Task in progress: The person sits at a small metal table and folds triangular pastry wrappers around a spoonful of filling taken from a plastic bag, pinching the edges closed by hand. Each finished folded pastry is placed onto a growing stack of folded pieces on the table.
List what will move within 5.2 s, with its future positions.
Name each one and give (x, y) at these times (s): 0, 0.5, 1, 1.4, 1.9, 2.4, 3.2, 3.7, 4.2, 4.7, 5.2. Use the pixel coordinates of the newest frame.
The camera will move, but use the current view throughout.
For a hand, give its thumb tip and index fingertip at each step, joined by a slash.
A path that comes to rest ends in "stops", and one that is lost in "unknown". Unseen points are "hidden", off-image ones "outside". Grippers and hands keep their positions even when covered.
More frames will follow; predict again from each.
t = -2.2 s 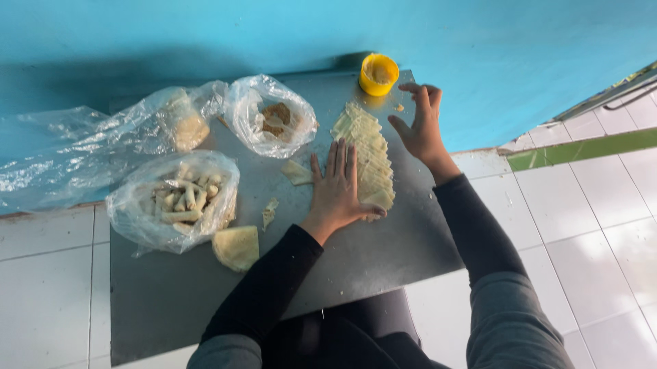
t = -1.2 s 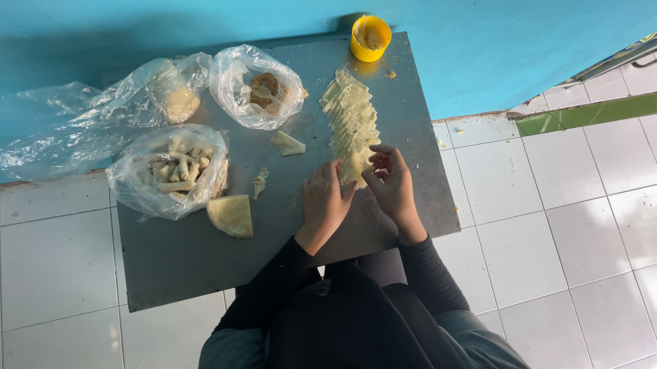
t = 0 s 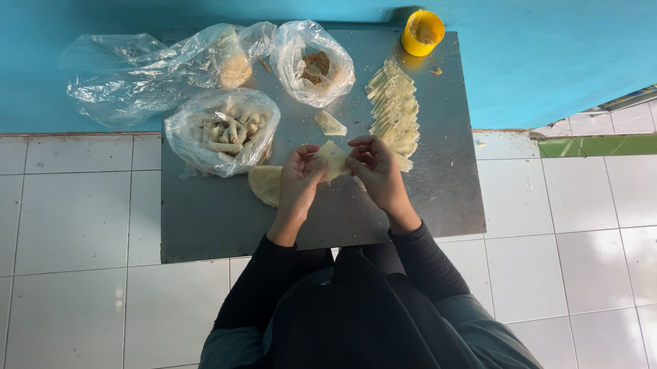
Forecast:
triangular pastry wrapper: (332, 160) (351, 163) (349, 177) (335, 178) (336, 180) (339, 179) (340, 181) (339, 180) (339, 182) stops
clear plastic spoon: hidden hidden hidden hidden hidden (333, 73) (336, 78) (356, 107) (360, 180) (365, 192) (359, 103)
left hand: (326, 158)/(320, 145) (352, 165)/(347, 148) (339, 180)/(347, 159) (328, 183)/(319, 158) (326, 187)/(316, 171) (327, 187)/(319, 181) (326, 185)/(320, 181) (323, 183)/(319, 175) (323, 183)/(317, 176) (326, 184)/(322, 177) (331, 186)/(327, 179)
right hand: (347, 161)/(349, 143) (385, 167)/(387, 151) (396, 154)/(402, 135) (351, 178)/(350, 154) (358, 135)/(363, 113) (349, 75)/(351, 64) (349, 77)/(358, 59) (392, 114)/(397, 97) (387, 183)/(394, 168) (400, 202)/(394, 199) (392, 121)/(404, 111)

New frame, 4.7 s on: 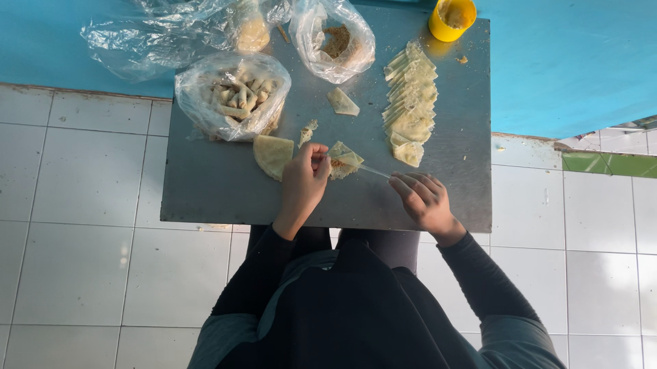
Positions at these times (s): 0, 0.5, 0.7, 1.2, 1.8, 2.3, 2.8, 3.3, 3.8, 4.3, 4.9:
clear plastic spoon: (366, 169) (372, 74) (336, 56) hidden hidden hidden hidden hidden hidden hidden hidden
right hand: (402, 184)/(396, 179) (404, 97)/(418, 87) (358, 64)/(384, 44) (359, 163)/(362, 137) (353, 162)/(357, 138) (339, 165)/(340, 145) (338, 171)/(340, 134) (335, 161)/(334, 128) (340, 159)/(348, 129) (345, 162)/(345, 138) (346, 159)/(345, 130)

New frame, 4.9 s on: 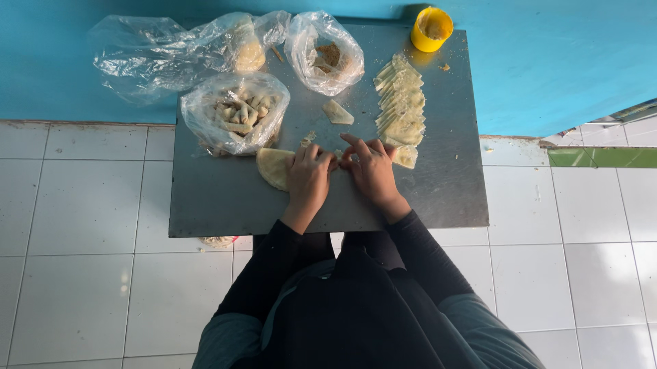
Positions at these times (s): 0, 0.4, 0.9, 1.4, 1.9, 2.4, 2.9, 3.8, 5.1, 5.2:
triangular pastry wrapper: (338, 157) (339, 149) (337, 136) hidden hidden hidden hidden hidden hidden hidden
triangular pastry wrapper: (406, 157) (406, 157) (406, 157) (406, 157) (411, 147) (449, 133) (422, 136) (385, 142) stops
small ragged pastry scrap: (308, 138) (308, 138) (308, 138) (308, 138) (308, 138) (308, 138) (308, 138) (313, 143) (378, 155) (376, 157)
left hand: (332, 164)/(331, 160) (332, 143)/(321, 138) (341, 140)/(333, 134) (284, 93)/(263, 82) (395, 139)/(397, 139) (409, 117)/(407, 106) (413, 135)/(401, 119) (304, 138)/(304, 132) (376, 157)/(379, 151) (378, 157)/(383, 152)
right hand: (347, 163)/(344, 135) (347, 144)/(348, 119) (405, 134)/(418, 114) (428, 157)/(436, 136) (421, 144)/(423, 123) (458, 134)/(467, 115) (425, 138)/(431, 116) (368, 149)/(367, 119) (428, 148)/(386, 134) (431, 149)/(382, 134)

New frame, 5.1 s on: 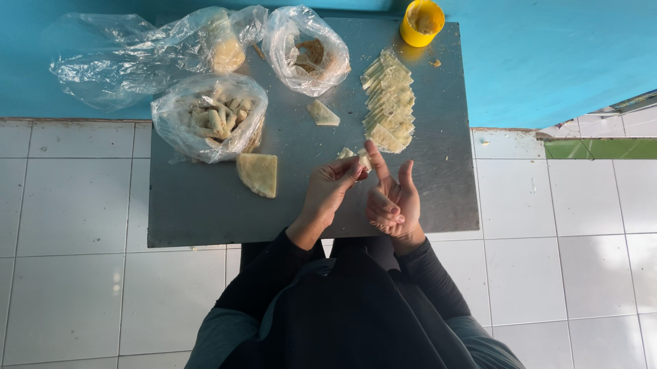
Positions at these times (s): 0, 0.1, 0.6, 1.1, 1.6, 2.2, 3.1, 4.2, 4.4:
clear plastic spoon: hidden hidden hidden hidden hidden hidden (318, 65) (322, 62) (347, 80)
small ragged pastry scrap: (363, 160) (362, 162) (349, 157) (347, 157) (344, 157) (355, 163) hidden hidden hidden
left hand: (358, 166)/(363, 159) (360, 167)/(366, 161) (344, 163)/(352, 159) (340, 162)/(347, 159) (335, 161)/(346, 160) (349, 161)/(356, 156) (341, 170)/(335, 168) (331, 172)/(327, 170) (334, 173)/(329, 160)
right hand: (412, 158)/(367, 143) (415, 160)/(363, 144) (382, 200)/(356, 157) (371, 172)/(358, 139) (372, 183)/(364, 163) (369, 159)/(360, 147) (333, 74)/(334, 65) (341, 66)/(340, 62) (374, 90)/(371, 87)

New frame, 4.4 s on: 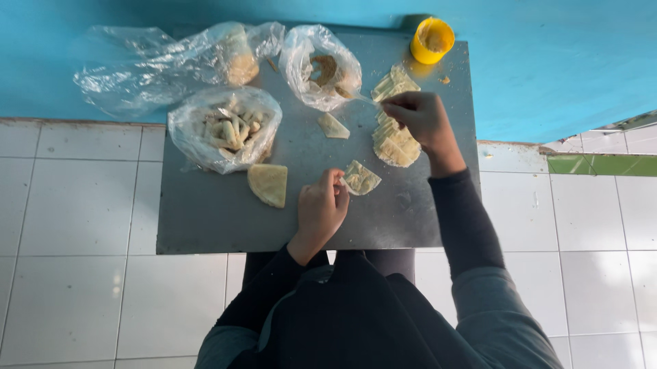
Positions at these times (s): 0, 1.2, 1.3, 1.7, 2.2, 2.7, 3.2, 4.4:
clear plastic spoon: (361, 98) (396, 155) (388, 123) hidden hidden hidden hidden hidden
left hand: (346, 188)/(342, 176) (349, 184)/(349, 173) (353, 187)/(351, 176) (352, 188)/(351, 171) (359, 191)/(363, 166) (361, 186)/(363, 165) (361, 188)/(362, 163) (358, 181)/(355, 175)
right hand: (387, 109)/(384, 105) (421, 171)/(423, 165) (411, 145)/(415, 144) (367, 123)/(372, 110) (382, 181)/(384, 177) (376, 184)/(381, 179) (369, 189)/(372, 177) (362, 180)/(370, 175)

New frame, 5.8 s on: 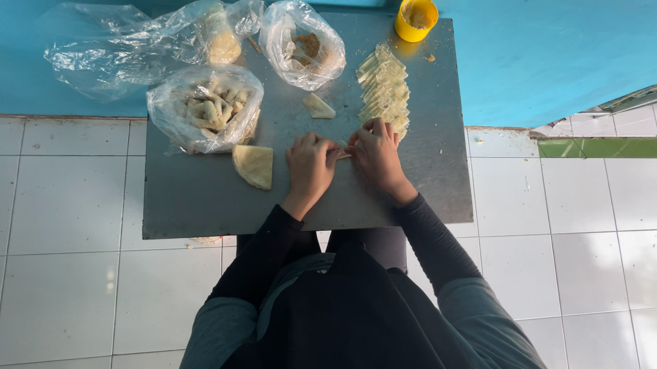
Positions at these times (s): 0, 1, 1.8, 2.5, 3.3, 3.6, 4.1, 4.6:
triangular pastry wrapper: (344, 154) (315, 119) hidden hidden hidden hidden hidden hidden
triangular pastry wrapper: (380, 131) (380, 131) (380, 131) (381, 130) (390, 122) (326, 124) (313, 123) (309, 121)
torn pastry wrapper piece: (318, 107) (318, 107) (318, 107) (318, 107) (326, 104) (284, 85) (258, 105) (258, 105)
left hand: (341, 152)/(336, 150) (322, 124)/(313, 117) (149, 98)/(123, 77) (366, 127)/(365, 115) (321, 103)/(323, 85) (275, 96)/(280, 80) (306, 108)/(295, 94) (311, 106)/(307, 100)
right hand: (348, 151)/(351, 144) (383, 116)/(386, 111) (231, 61)/(236, 33) (382, 138)/(388, 120) (408, 99)/(397, 102) (336, 111)/(331, 111) (315, 113)/(312, 107) (362, 91)/(355, 81)

